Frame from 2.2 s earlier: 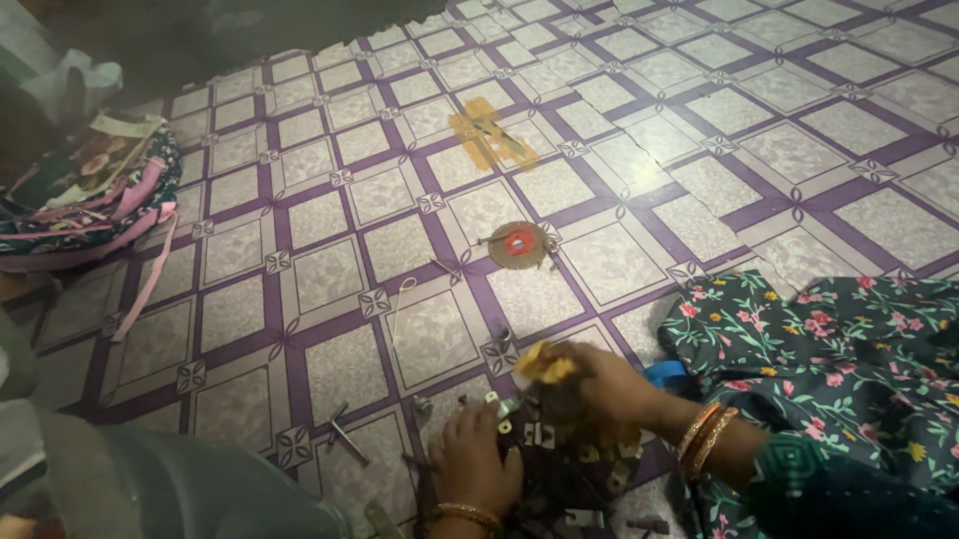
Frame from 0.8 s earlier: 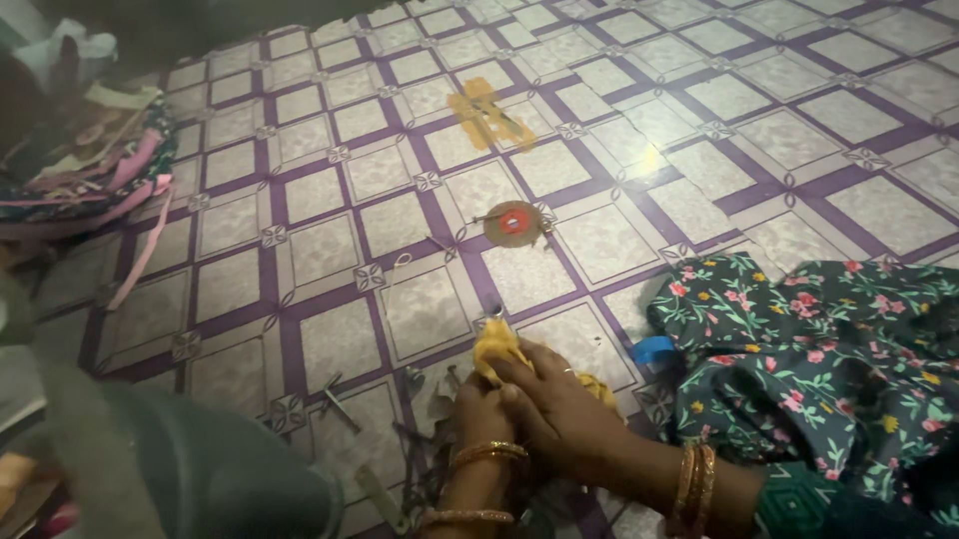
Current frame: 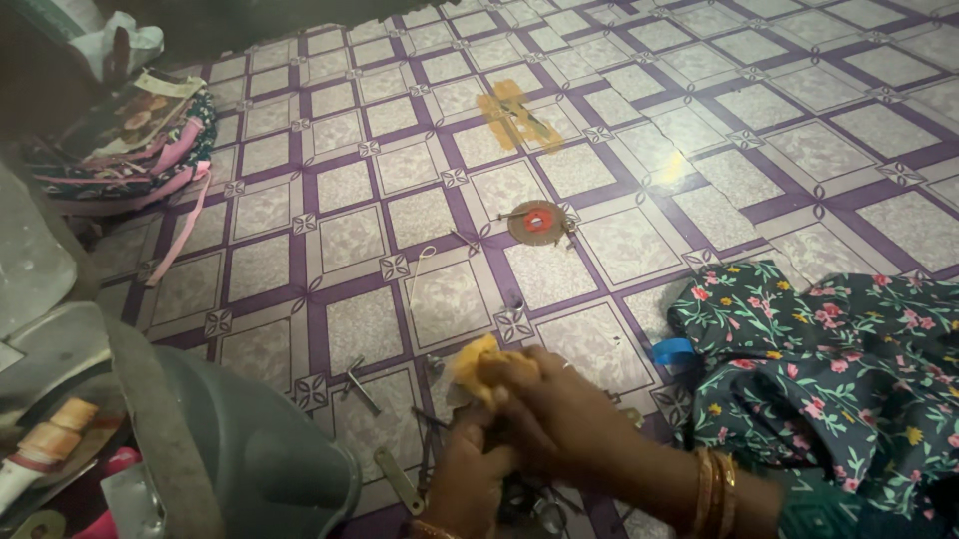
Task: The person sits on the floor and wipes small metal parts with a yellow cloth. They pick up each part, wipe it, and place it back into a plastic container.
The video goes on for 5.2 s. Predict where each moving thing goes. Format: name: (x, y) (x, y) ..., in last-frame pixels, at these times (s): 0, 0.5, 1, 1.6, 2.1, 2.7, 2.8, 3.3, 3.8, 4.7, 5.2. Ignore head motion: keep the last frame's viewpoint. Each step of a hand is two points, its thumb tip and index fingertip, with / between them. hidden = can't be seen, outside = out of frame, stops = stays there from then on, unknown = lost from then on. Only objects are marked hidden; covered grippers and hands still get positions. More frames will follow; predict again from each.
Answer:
yellow cloth: (479, 368) (464, 366) (572, 479) (577, 486) (483, 358) (542, 463) (550, 477) (487, 373) (470, 375) (476, 342) (517, 429)
curved brass clamp: hidden hidden (526, 414) (527, 424) (515, 414) (499, 402) (496, 410) (505, 433) hidden hidden (486, 382)
left hand: (525, 439)/(519, 397) (514, 444)/(514, 402) (520, 462)/(523, 413) (520, 461)/(526, 424) (505, 445)/(509, 422) (495, 427)/(508, 417) (490, 418)/(511, 420) (505, 426)/(510, 453) (489, 417)/(504, 436) (454, 404)/(481, 397) (463, 405)/(491, 406)
right hand: (506, 400)/(488, 374) (491, 402)/(477, 376) (505, 366)/(490, 395) (499, 377)/(485, 407) (492, 383)/(477, 370) (515, 358)/(485, 365) (506, 367)/(490, 390) (498, 383)/(495, 381) (496, 431)/(483, 381) (496, 391)/(481, 383) (523, 364)/(480, 369)

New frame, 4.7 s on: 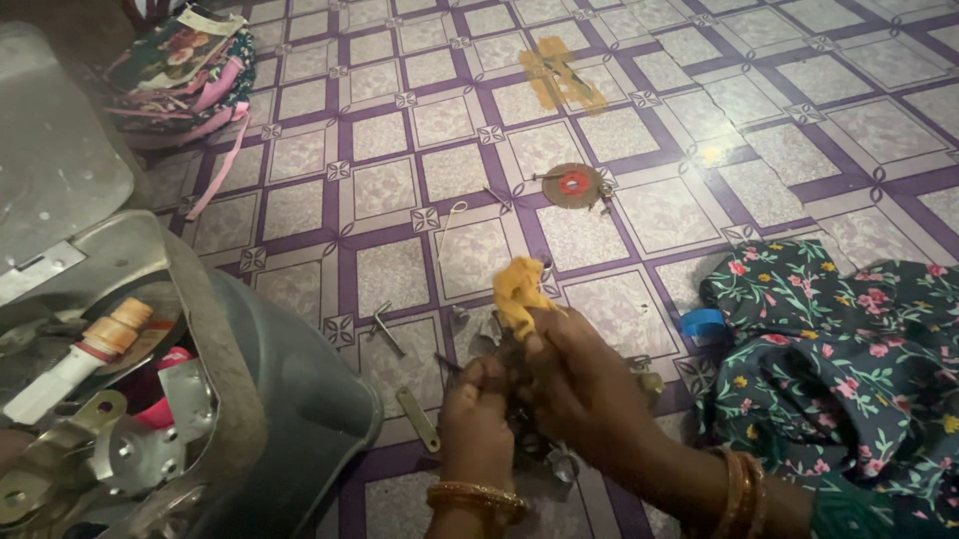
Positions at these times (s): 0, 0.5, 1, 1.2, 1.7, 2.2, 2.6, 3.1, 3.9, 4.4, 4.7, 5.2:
yellow cloth: (520, 295) (553, 384) (526, 334) (526, 341) (552, 316) (547, 348) (524, 326) (552, 356) (548, 348) (559, 372) (551, 404) (555, 403)
curved brass clamp: hidden (523, 339) hidden hidden hidden (556, 372) (548, 369) (539, 365) (535, 371) (498, 362) hidden hidden
left hand: (491, 357)/(517, 354) (500, 358)/(527, 362) (475, 347)/(542, 363) (526, 363)/(543, 370) (536, 384)/(529, 352) (548, 371)/(560, 361) (518, 362)/(536, 349) (511, 357)/(536, 351) (517, 366)/(535, 362) (513, 343)/(512, 323) (483, 320)/(523, 320) (490, 321)/(531, 318)
right hand: (537, 342)/(521, 336) (565, 322)/(520, 325) (549, 352)/(525, 335) (541, 350)/(518, 340) (611, 244)/(577, 218) (559, 315)/(521, 347) (528, 351)/(525, 345) (555, 328)/(531, 339) (546, 331)/(528, 339) (548, 337)/(524, 354) (539, 392)/(523, 391) (543, 387)/(521, 370)

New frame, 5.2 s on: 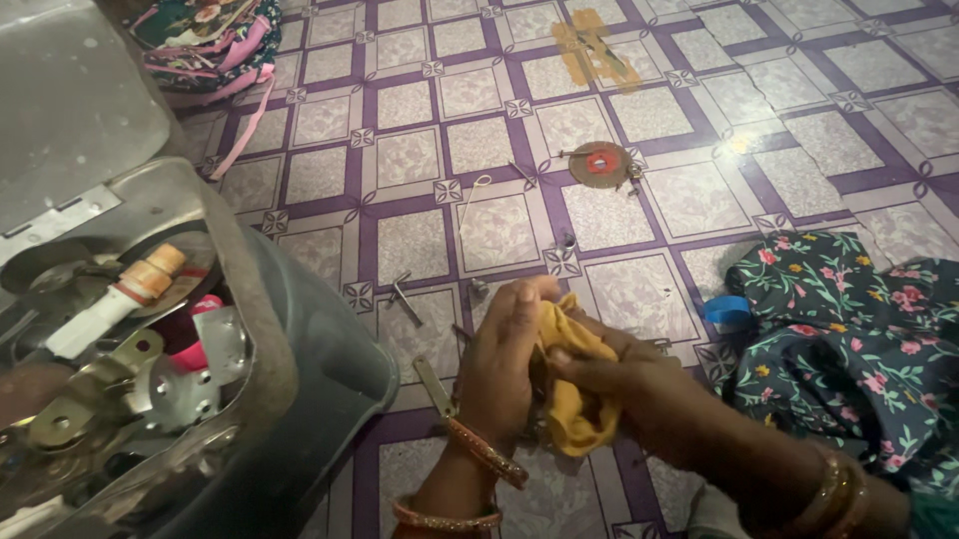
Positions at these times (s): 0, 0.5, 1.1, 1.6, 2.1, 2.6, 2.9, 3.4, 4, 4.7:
yellow cloth: (575, 377) (575, 392) (548, 370) (536, 370) (566, 383) (526, 391) (528, 387) (566, 383) (575, 380) (545, 330)
curved brass clamp: hidden hidden (510, 345) (508, 348) (501, 351) (505, 361) (503, 360) (483, 355) (532, 369) hidden
left hand: (517, 289)/(557, 290) (522, 295)/(557, 289) (473, 283)/(540, 316) (486, 297)/(533, 317) (484, 304)/(522, 320) (482, 313)/(522, 332) (481, 314)/(519, 326) (464, 303)/(507, 319) (499, 321)/(543, 325) (493, 328)/(516, 318)
right hand: (565, 360)/(542, 344) (561, 394)/(540, 356) (552, 423)/(532, 387) (547, 393)/(542, 376) (571, 365)/(535, 367) (552, 419)/(519, 409) (557, 419)/(529, 408) (590, 375)/(544, 366) (553, 366)/(537, 336) (541, 400)/(552, 338)

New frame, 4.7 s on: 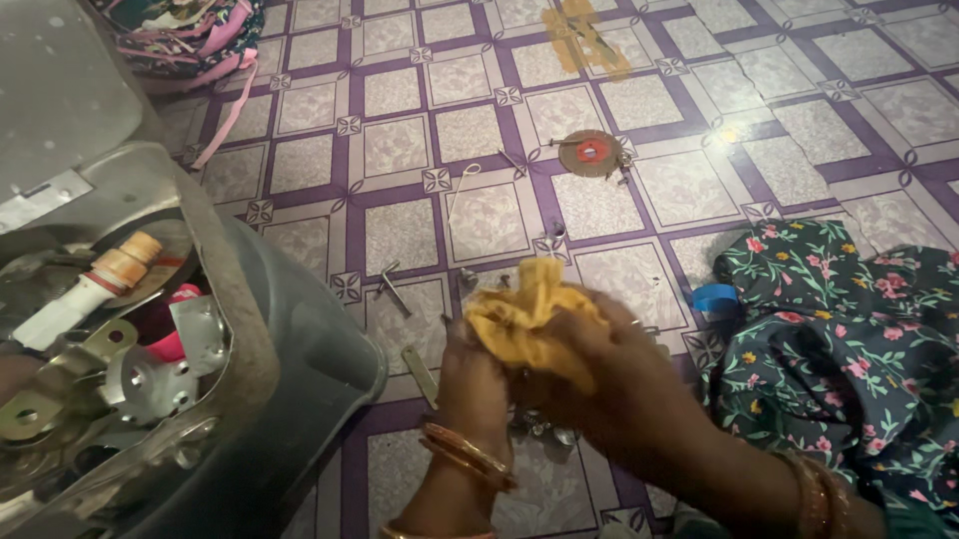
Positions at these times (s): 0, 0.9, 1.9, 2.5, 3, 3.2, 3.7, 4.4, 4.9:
yellow cloth: (533, 320) (565, 346) outside outside outside outside outside (492, 312) (543, 323)
curved brass clamp: hidden (533, 353) hidden hidden hidden hidden (37, 431) stops
left hand: (481, 318)/(505, 309) (480, 311)/(492, 305) outside outside outside outside (2, 484)/outside (476, 374)/(471, 356) (509, 376)/(529, 364)
right hand: (529, 390)/(540, 328) (522, 310)/(534, 322) outside outside outside outside (57, 461)/(24, 342) (493, 373)/(467, 270) (549, 371)/(535, 315)

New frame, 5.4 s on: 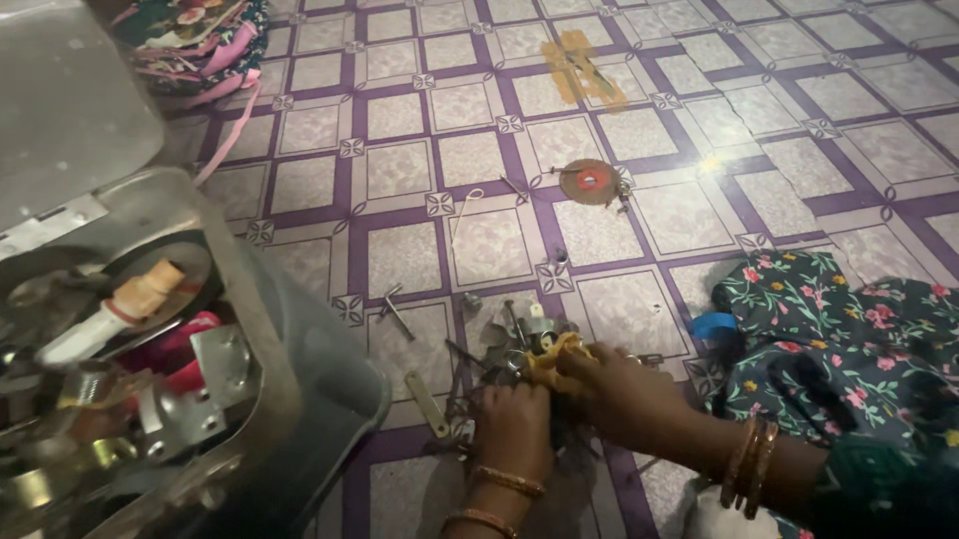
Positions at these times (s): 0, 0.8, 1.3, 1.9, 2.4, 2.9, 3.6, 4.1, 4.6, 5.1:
yellow cloth: (557, 362) (541, 367) (541, 383) (547, 409) (546, 406) (539, 388) (551, 342) (577, 319) (590, 337) (566, 362)
long dark bolt: hidden hidden hidden hidden hidden hidden (516, 377) (527, 364) (538, 350) (531, 348)
left hand: (538, 415)/(541, 407) (531, 401)/(523, 394) (514, 387)/(507, 366) (514, 388)/(510, 380) (503, 378)/(501, 365) (484, 352)/(501, 357) (505, 405)/(513, 384) (534, 397)/(530, 366) (538, 381)/(529, 372) (530, 365)/(535, 368)
right hand: (573, 405)/(562, 368) (556, 420)/(532, 387) (539, 408)/(536, 366) (535, 403)/(519, 380) (537, 413)/(522, 378) (546, 415)/(532, 354) (562, 378)/(557, 355) (571, 341)/(564, 313) (566, 341)/(575, 315) (572, 350)/(550, 347)

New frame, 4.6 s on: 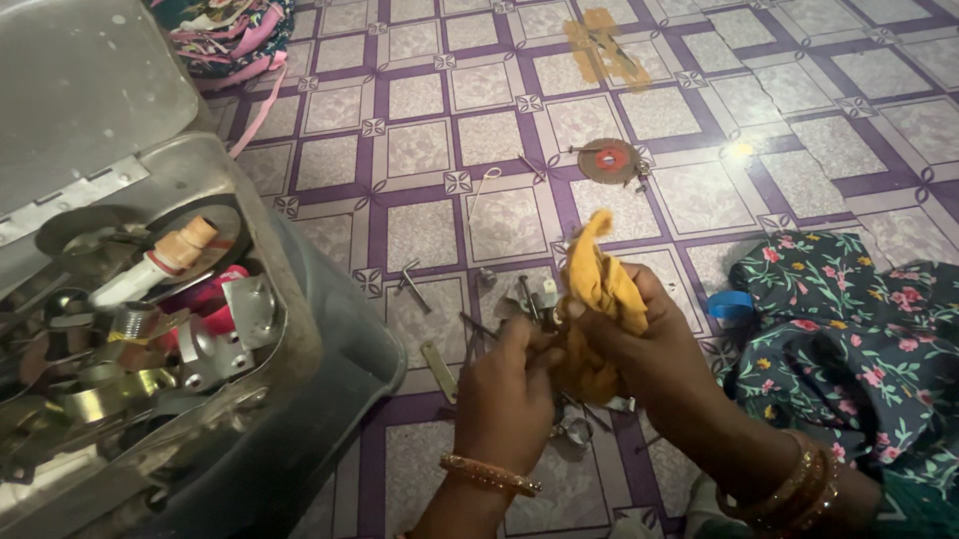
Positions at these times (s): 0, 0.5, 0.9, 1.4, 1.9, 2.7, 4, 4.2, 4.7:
yellow cloth: (599, 307) (576, 333) (558, 313) (571, 339) (577, 336) (481, 267) (165, 332) (173, 337) (216, 344)
long dark bolt: (548, 320) (542, 318) (536, 316) (529, 314) (510, 333) (342, 313) hidden hidden hidden
left hand: (548, 350)/(539, 341) (541, 335)/(546, 339) (518, 326)/(516, 312) (505, 322)/(514, 306) (494, 322)/(505, 311) (294, 343)/(294, 310) (91, 455)/(60, 395) (100, 452)/(82, 394) (156, 430)/(109, 380)
right hand: (575, 310)/(585, 286) (582, 320)/(561, 320) (558, 348)/(556, 352) (549, 356)/(533, 348) (548, 343)/(537, 344) (474, 328)/(469, 265) (249, 382)/(152, 330) (251, 386)/(160, 321) (290, 380)/(168, 329)

